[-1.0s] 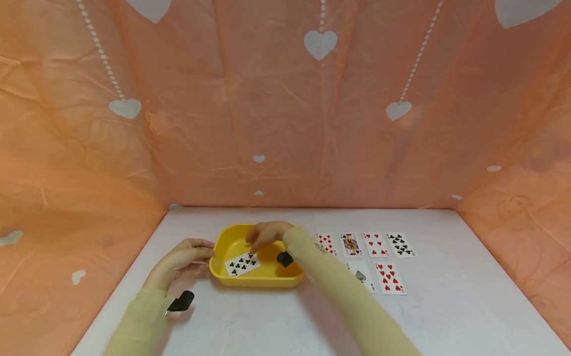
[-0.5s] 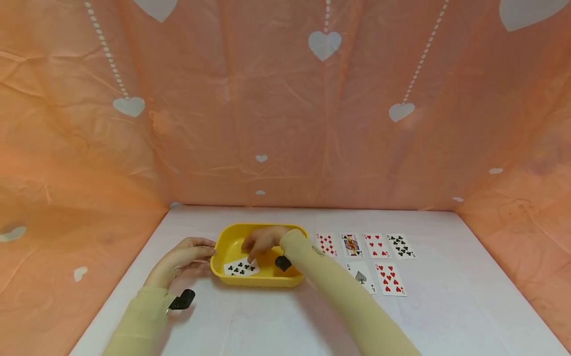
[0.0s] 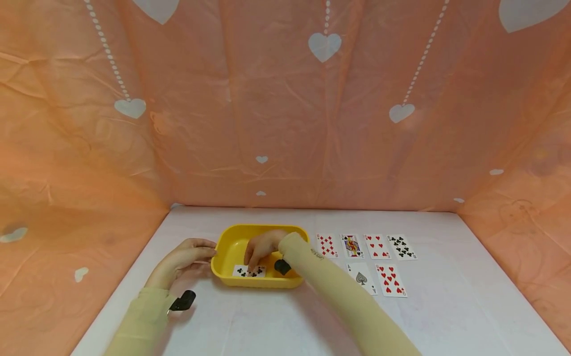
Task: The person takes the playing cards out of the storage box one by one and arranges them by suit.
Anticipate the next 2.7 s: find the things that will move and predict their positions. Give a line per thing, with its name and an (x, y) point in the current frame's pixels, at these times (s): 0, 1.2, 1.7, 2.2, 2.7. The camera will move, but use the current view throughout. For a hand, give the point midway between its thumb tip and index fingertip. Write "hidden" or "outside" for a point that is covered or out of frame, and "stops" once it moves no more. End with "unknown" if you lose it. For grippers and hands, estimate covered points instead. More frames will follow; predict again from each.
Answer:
eight of clubs playing card: (249, 271) (254, 272) (260, 254) (275, 237) (287, 225)
right hand: (244, 269) (249, 274) (252, 250) (255, 238) (268, 222)

